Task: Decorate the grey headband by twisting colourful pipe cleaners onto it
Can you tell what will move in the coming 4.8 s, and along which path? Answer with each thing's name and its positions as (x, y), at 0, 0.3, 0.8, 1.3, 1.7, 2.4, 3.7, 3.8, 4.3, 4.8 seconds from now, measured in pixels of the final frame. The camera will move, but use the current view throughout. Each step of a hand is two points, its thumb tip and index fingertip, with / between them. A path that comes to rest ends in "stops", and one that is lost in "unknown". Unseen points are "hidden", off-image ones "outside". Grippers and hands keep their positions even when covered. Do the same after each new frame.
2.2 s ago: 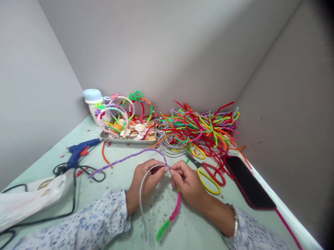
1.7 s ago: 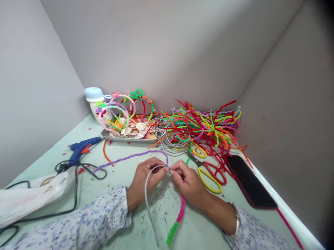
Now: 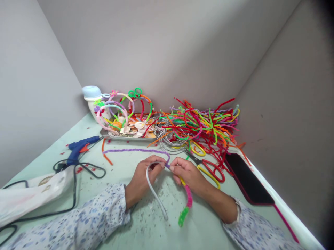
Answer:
purple pipe cleaner: (140, 150) (138, 155) (135, 168) (135, 169) (133, 171) (131, 177) (142, 192) (142, 196) (151, 200) (157, 206)
left hand: (165, 163)/(167, 165) (163, 164)/(166, 164) (166, 164)/(167, 166) (166, 163)/(167, 167) (164, 167)/(167, 170) (168, 163)/(163, 171) (167, 172)/(165, 172) stops

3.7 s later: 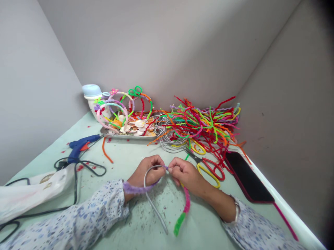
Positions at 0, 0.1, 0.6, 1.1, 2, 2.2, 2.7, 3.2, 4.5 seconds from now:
purple pipe cleaner: (142, 190) (142, 193) (151, 197) (156, 203) (158, 197) (159, 197) (162, 198) (134, 207) (132, 204)

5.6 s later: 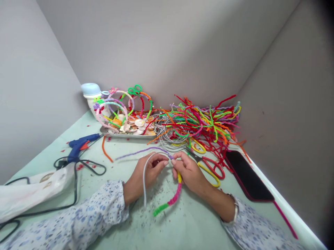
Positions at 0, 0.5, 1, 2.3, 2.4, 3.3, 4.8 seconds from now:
grey headband partly wrapped in green, pink and yellow: (170, 156) (168, 160) (166, 161) (168, 163) stops
purple pipe cleaner: (145, 150) (145, 150) (146, 148) (148, 138) (148, 139) (144, 142) (135, 168)
right hand: (173, 161)/(172, 161) (170, 164)/(171, 166) (169, 165)/(170, 167) (170, 164)/(171, 168) (170, 164)/(171, 168) (171, 164)/(173, 168) (170, 166)/(171, 170)

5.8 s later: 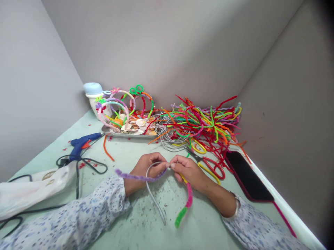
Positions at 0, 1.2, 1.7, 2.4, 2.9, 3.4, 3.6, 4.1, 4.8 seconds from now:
grey headband partly wrapped in green, pink and yellow: (168, 164) (168, 163) (169, 163) (175, 152) (169, 161) (169, 162) (170, 163) (171, 159) (169, 158)
purple pipe cleaner: (142, 178) (153, 188) (157, 191) (157, 163) (163, 160) (163, 161) (164, 161) (159, 161) (165, 157)
left hand: (170, 164)/(166, 167) (167, 166)/(168, 166) (165, 165)/(168, 166) (167, 166)/(171, 156) (168, 165)/(170, 163) (164, 163)/(170, 163) (165, 162)/(170, 163) (164, 159)/(166, 154) (166, 160)/(169, 161)
right hand: (171, 164)/(172, 169) (172, 163)/(173, 169) (172, 163)/(174, 169) (179, 155)/(180, 159) (173, 161)/(174, 166) (173, 162)/(175, 168) (173, 163)/(174, 168) (175, 158)/(176, 163) (173, 160)/(171, 163)

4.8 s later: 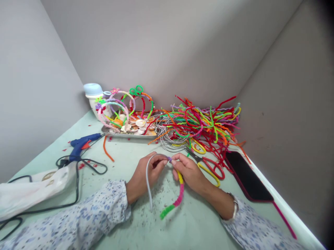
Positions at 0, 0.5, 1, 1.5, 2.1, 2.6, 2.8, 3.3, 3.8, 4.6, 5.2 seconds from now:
grey headband partly wrapped in green, pink and yellow: (169, 159) (168, 159) (168, 162) (168, 166) (168, 165) (169, 165) (169, 165) (169, 165) (168, 164) (169, 160) (173, 181)
purple pipe cleaner: (165, 158) (160, 154) (162, 140) (158, 134) (158, 133) (156, 133) (150, 138) (143, 153) (140, 156) (144, 141) (171, 147)
left hand: (166, 161)/(169, 162) (166, 161)/(169, 163) (165, 163)/(168, 165) (167, 165)/(169, 168) (166, 164)/(169, 165) (167, 165)/(169, 165) (167, 164)/(168, 163) (167, 163)/(171, 165) (167, 159)/(167, 164) (170, 159)/(170, 161) (178, 176)/(173, 181)

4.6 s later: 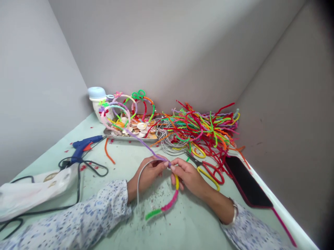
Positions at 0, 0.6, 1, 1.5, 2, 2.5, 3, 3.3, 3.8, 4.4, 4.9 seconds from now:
grey headband partly wrapped in green, pink and yellow: (169, 164) (172, 184) (172, 177) (171, 162) (169, 163) (168, 165) (168, 167) stops
purple pipe cleaner: (145, 144) (170, 150) (187, 153) (200, 152) (200, 160) (197, 159) (189, 148) (194, 149) (199, 157) (200, 161) (201, 158)
left hand: (170, 163)/(170, 165) (177, 180)/(172, 184) (176, 171)/(175, 179) (170, 159)/(169, 164) (170, 162)/(168, 165) (168, 160)/(167, 167) (170, 163)/(166, 170) (170, 165)/(168, 171) (172, 167)/(169, 173) (170, 169)/(167, 171) (167, 168)/(167, 173)
right hand: (171, 166)/(170, 169) (171, 167)/(167, 166) (176, 160)/(176, 165) (179, 154)/(179, 159) (172, 164)/(172, 165) (171, 165)/(173, 167) (172, 165)/(174, 167) (172, 165)/(174, 168) (173, 168)/(174, 169) (171, 167)/(173, 169) (170, 171)/(169, 170)

